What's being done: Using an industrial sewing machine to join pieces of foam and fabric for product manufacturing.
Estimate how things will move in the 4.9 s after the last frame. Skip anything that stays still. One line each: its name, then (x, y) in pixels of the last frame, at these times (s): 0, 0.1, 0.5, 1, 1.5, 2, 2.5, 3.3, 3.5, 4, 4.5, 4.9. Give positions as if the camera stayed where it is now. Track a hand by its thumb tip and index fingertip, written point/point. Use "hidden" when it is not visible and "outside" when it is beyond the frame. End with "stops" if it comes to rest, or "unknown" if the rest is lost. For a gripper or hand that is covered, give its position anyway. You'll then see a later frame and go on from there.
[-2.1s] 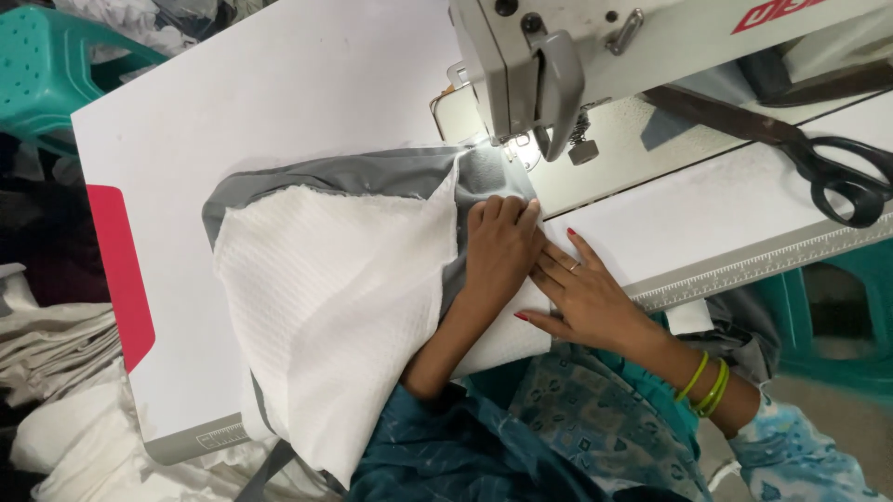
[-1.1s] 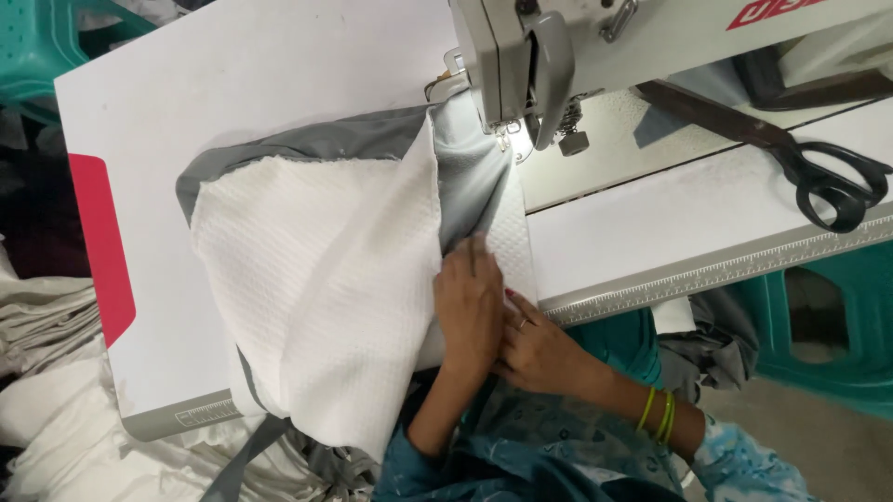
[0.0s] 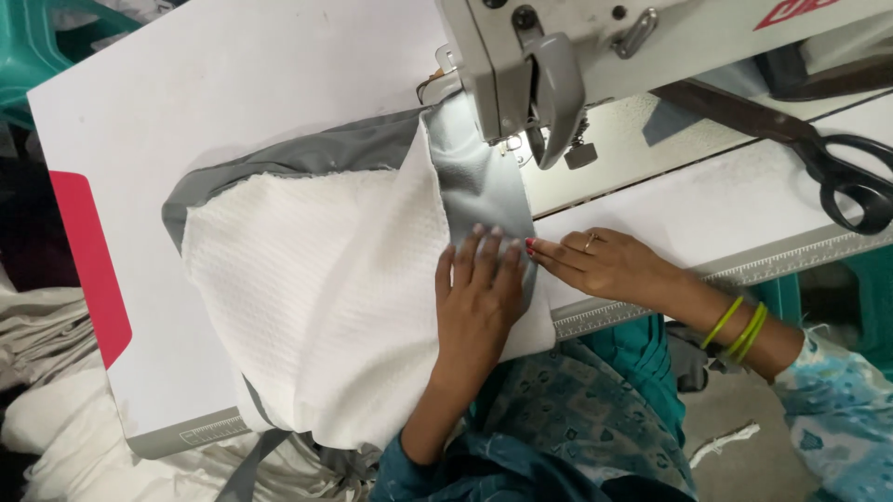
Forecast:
white foam and grey fabric piece: (356, 272) (355, 271) (346, 264) (356, 235) (357, 239) (343, 237) (335, 224) (329, 232) (341, 229) (346, 228) (348, 234) (346, 222)
left hand: (524, 272)/(513, 247) (512, 263)/(506, 231) (509, 267)/(497, 224) (513, 206)/(495, 165) (355, 278)/(310, 251) (310, 174)/(290, 142) (449, 60)/(445, 38) (439, 84)/(426, 87) (437, 85)/(424, 89) (438, 84)/(426, 88) (447, 73)/(437, 75) (450, 59)/(443, 44)
right hand: (570, 267)/(531, 248) (572, 267)/(532, 248) (557, 261)/(522, 246) (558, 187)/(517, 175) (545, 352)/(520, 324) (517, 380)/(500, 352) outside outside outside outside outside outside

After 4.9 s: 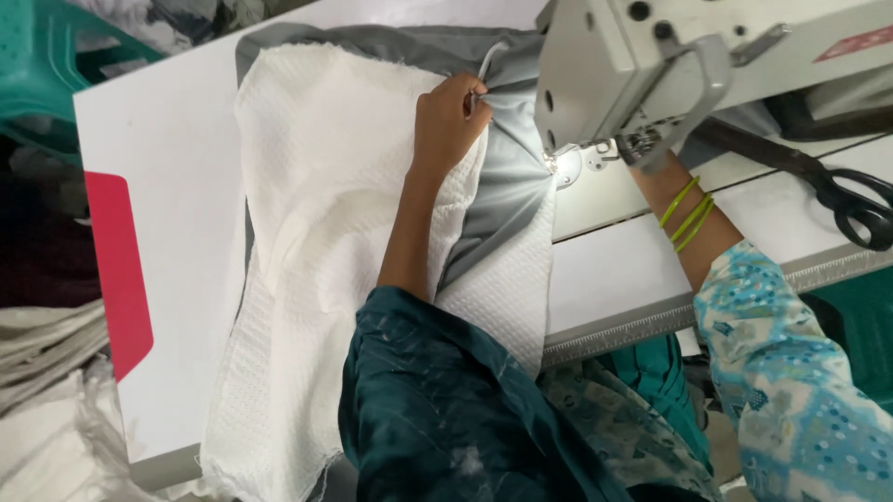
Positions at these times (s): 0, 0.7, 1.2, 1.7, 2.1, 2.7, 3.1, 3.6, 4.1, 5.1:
white foam and grey fabric piece: (370, 244) (377, 274) (362, 258) (373, 291) (378, 328) (371, 338) (388, 298) (415, 312) (447, 349) (419, 294)
left hand: (485, 107)/(481, 94) (470, 473)/(424, 463) (449, 455)/(422, 445) outside outside outside outside outside outside (528, 441)/(534, 435)
right hand: (627, 63)/(626, 60) (588, 406)/(561, 411) (527, 412)/(529, 369) (508, 498)/(497, 479) outside outside (532, 372)/(512, 373) (629, 385)/(613, 371) (625, 329)/(594, 319) (634, 324)/(601, 321)

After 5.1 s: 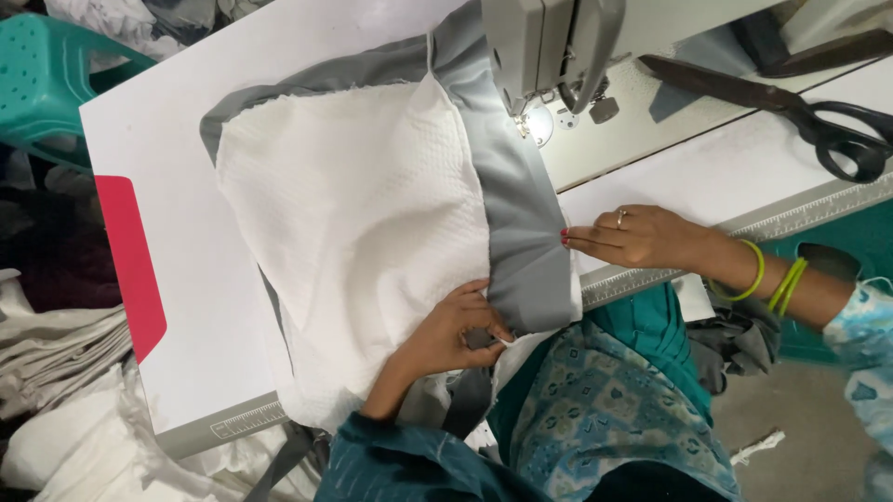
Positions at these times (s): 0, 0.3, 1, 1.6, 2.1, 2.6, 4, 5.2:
white foam and grey fabric piece: (388, 223) (382, 212) (376, 204) (394, 217) (385, 220) (385, 223) (382, 203) (414, 244)
left hand: (499, 350)/(504, 343) (493, 345)/(497, 339) (483, 311)/(488, 305) (501, 372)/(505, 366) (491, 381)/(496, 370) (472, 389)/(473, 377) (475, 362)/(476, 351) (524, 433)/(522, 425)
right hand: (599, 236)/(566, 235) (589, 237)/(560, 238) (579, 200)/(546, 199) (581, 238)/(553, 235) (573, 244)/(544, 240) (571, 244)/(534, 243) (580, 221)/(546, 220) (596, 238)/(556, 246)

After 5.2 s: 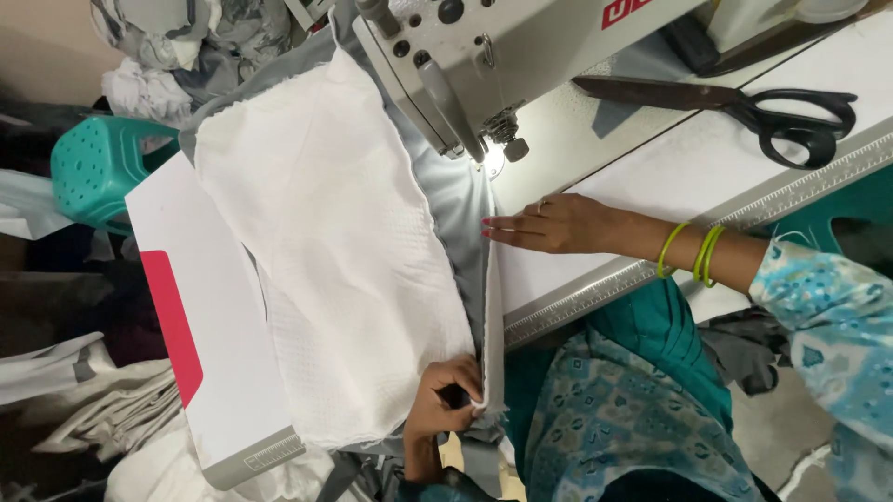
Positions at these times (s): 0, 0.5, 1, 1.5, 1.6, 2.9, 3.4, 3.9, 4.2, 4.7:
white foam and grey fabric piece: (356, 244) (361, 256) (360, 256) (359, 248) (357, 253) (353, 248) (338, 244) (352, 245) (350, 241) (344, 220)
left hand: (480, 407)/(477, 399) (500, 432)/(503, 416) (523, 424)/(531, 414) (530, 414)/(536, 400) (526, 413)/(533, 399) (508, 409)/(516, 399) (539, 420)/(535, 401) (538, 380)/(531, 372) (535, 386)/(533, 372) (523, 339)/(524, 328)
right hand: (528, 218)/(485, 230) (535, 210)/(528, 211) (536, 221)/(508, 221) (453, 233)/(475, 233) (462, 236)/(477, 235) (522, 233)/(496, 234) (523, 222)/(486, 221) (537, 229)/(510, 232) (533, 229)/(510, 231) (518, 189)/(492, 190)

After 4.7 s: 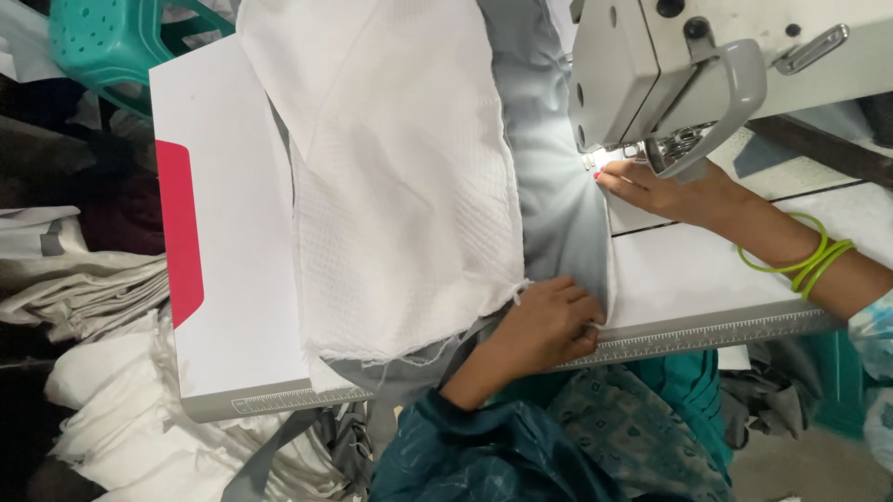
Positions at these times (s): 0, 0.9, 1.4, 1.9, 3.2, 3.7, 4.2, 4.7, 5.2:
white foam and grey fabric piece: (419, 153) (422, 158) (423, 122) (430, 123) (397, 112) (395, 88) (397, 87) (390, 87) (387, 161)
left hand: (594, 338)/(598, 327) (608, 328)/(612, 313) (593, 244)/(601, 232) (590, 244)/(603, 223) (577, 244)/(584, 228) (564, 196)/(573, 178) (562, 197)/(562, 180) (560, 189)/(561, 176) (361, 267)/(350, 278)
right hand: (630, 172)/(601, 165) (635, 231)/(607, 223) (638, 187)/(605, 176) (621, 214)/(601, 211) (623, 232)/(593, 207) (611, 182)/(594, 159) (618, 182)/(597, 159) (623, 186)/(607, 159) (519, 321)/(517, 276)

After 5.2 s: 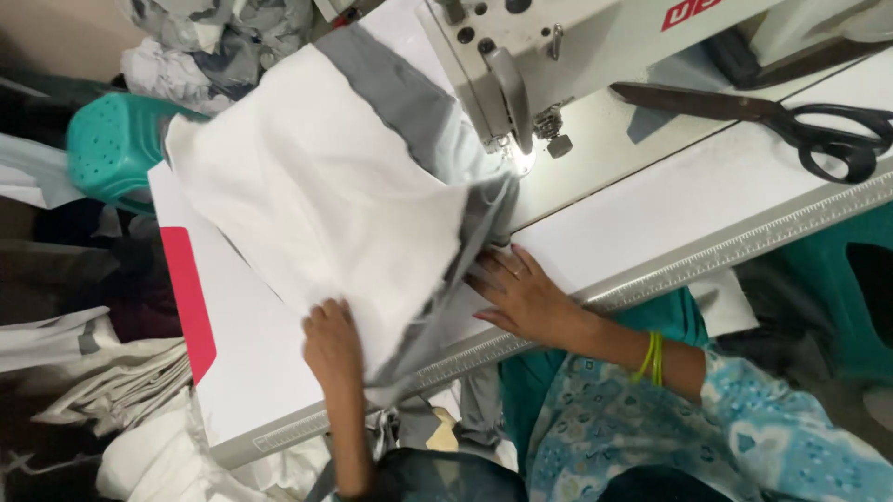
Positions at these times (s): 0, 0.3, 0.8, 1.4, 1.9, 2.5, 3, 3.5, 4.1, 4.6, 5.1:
white foam and grey fabric piece: (342, 209) (315, 319) (298, 316) (285, 293) (280, 295) (268, 291) (272, 290) (285, 297) (301, 291) stops
left hand: (343, 304)/(337, 316) (360, 429)/(343, 435) (467, 274)/(461, 257) (481, 183)/(479, 167) (455, 176)/(462, 159) (483, 175)/(487, 156) (488, 184)/(488, 164) (497, 175)/(494, 160) (501, 167)/(496, 148) (502, 204)/(497, 183) (510, 203)/(502, 178)
right hand: (480, 317)/(469, 278) (526, 381)/(511, 329) (474, 375)/(460, 316) (482, 358)/(459, 331) (474, 362)/(437, 344) (490, 364)/(470, 339) (508, 172)/(493, 151) (513, 170)/(499, 149) (511, 168)/(504, 145) (515, 177)/(498, 162) (517, 185)/(498, 170)

